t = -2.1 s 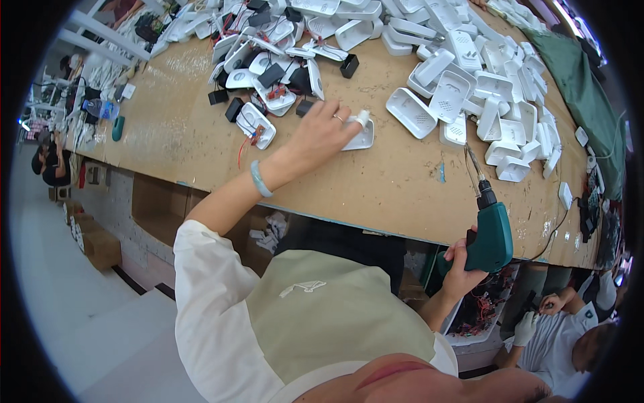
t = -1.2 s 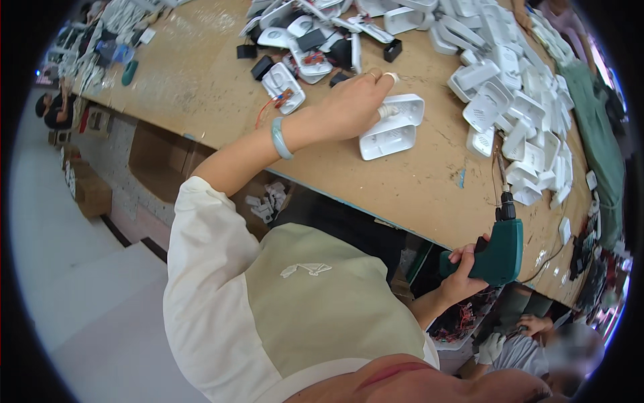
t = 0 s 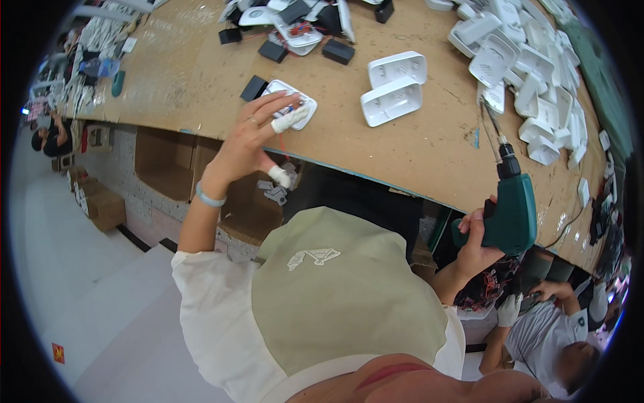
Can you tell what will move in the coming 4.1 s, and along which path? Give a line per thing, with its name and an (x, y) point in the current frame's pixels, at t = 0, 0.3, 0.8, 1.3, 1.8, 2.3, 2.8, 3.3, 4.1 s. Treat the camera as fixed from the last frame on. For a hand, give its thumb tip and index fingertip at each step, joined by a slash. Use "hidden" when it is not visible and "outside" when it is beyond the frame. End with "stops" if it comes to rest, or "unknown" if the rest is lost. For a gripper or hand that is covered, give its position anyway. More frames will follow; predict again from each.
green soldering gun: (511, 212) (506, 209) (490, 203) (482, 210) (452, 210) (431, 199) (429, 196) (425, 195) (441, 213)
white plastic casing: (392, 103) (392, 103) (392, 101) (408, 112) stops
white cover with wires and black battery: (291, 104) (287, 103) (325, 127) (332, 125) (319, 119) (316, 122) stops
left hand: (288, 168)/(300, 113) (280, 138)/(299, 124) (359, 109)/(349, 95) (370, 113)/(369, 99) (374, 123)/(380, 109) (381, 121)/(379, 112) (380, 122)/(377, 113) stops
right hand: (478, 212)/(499, 198) (472, 211)/(495, 196) (458, 208)/(471, 194) (449, 214)/(459, 203) (427, 221)/(434, 208) (411, 211)/(419, 201) (410, 209)/(418, 200) (411, 211)/(423, 198) (416, 223)/(424, 214)

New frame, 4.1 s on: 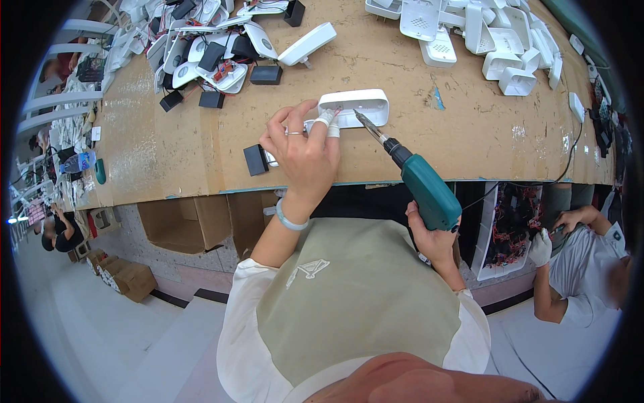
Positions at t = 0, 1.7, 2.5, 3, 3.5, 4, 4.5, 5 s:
green soldering gun: (430, 189) (415, 172) (450, 197) (478, 190) (484, 186) (503, 191) (491, 172) (489, 176)
white plastic casing: (353, 109) (355, 110) (352, 111) (273, 216) hidden hidden hidden hidden
white plastic casing: (307, 44) (307, 44) (307, 44) (307, 44) (307, 44) (336, 81) (332, 104) (332, 104)
white cover with wires and black battery: (274, 152) (276, 150) (272, 150) (264, 230) hidden hidden hidden hidden
white cover with wires and black battery: (267, 8) (267, 8) (267, 8) (267, 8) (267, 8) (267, 8) (267, 8) outside
left hand: (330, 127)/(326, 120) (331, 124)/(328, 116) (329, 129)/(324, 118) (270, 221)/(271, 219) (293, 210)/(294, 206) (342, 109)/(342, 103) outside outside
right hand: (408, 208)/(412, 197) (402, 193)/(406, 180) (421, 211)/(429, 195) (440, 201)/(455, 177) (439, 191)/(450, 172) (464, 196)/(483, 175) (451, 181)/(470, 156) (453, 188)/(469, 165)

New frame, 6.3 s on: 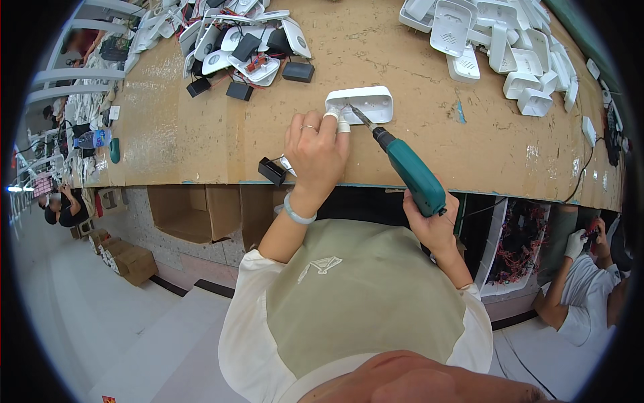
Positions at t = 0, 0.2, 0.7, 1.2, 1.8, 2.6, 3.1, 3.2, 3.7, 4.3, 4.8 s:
green soldering gun: (416, 175) (414, 174) (412, 174) (409, 173) (431, 184) (448, 202) (427, 187) (420, 180) (413, 171) (410, 172) (439, 188)
white cover with wires and black battery: (292, 164) (291, 163) (291, 164) (291, 164) (291, 163) (316, 136) (293, 159) stops
left hand: (340, 125)/(333, 121) (341, 126)/(334, 123) (341, 126)/(334, 122) (342, 126)/(333, 123) (341, 126)/(334, 123) (319, 167)/(331, 156) (336, 124)/(330, 116) (338, 120)/(331, 114) (341, 120)/(331, 112) stops
right hand: (408, 194)/(414, 173) (405, 192)/(412, 171) (404, 192)/(411, 172) (403, 194)/(411, 173) (413, 203)/(420, 185) (424, 216)/(432, 206) (410, 204)/(416, 188) (406, 198)/(412, 180) (403, 190)/(409, 169) (403, 193)/(409, 173) (416, 206)/(421, 191)

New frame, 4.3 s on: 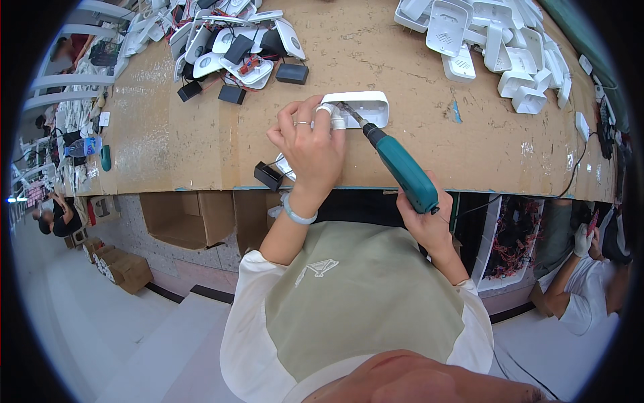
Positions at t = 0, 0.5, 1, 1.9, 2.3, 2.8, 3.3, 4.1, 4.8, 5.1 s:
green soldering gun: (406, 173) (436, 188) (422, 180) (417, 176) (447, 196) (468, 202) (491, 193) (531, 211) (537, 215) (539, 216)
white plastic casing: (355, 110) (355, 110) (354, 109) (356, 110) (355, 108) (259, 216) hidden hidden hidden hidden
white cover with wires and black battery: (287, 166) (287, 164) (287, 164) (287, 164) (288, 162) (248, 243) hidden hidden hidden hidden
white plastic casing: hidden hidden hidden hidden hidden hidden hidden outside (454, 3) (541, 41)
white plastic casing: hidden hidden hidden hidden hidden outside outside outside (353, 13) (378, 26)
left hand: (335, 122)/(327, 112) (336, 120)/(327, 110) (334, 121)/(327, 110) (336, 121)/(329, 110) (335, 120)/(329, 109) (253, 225)/(255, 221) (277, 220)/(277, 224) (340, 59)/(347, 20) (334, 8)/outside outside
right hand: (401, 194)/(406, 174) (413, 206)/(418, 192) (406, 200)/(411, 186) (405, 196)/(410, 177) (419, 211)/(426, 201) (439, 210)/(446, 198) (463, 198)/(468, 195) (508, 206)/(522, 195) (516, 208)/(528, 199) (518, 208)/(531, 199)

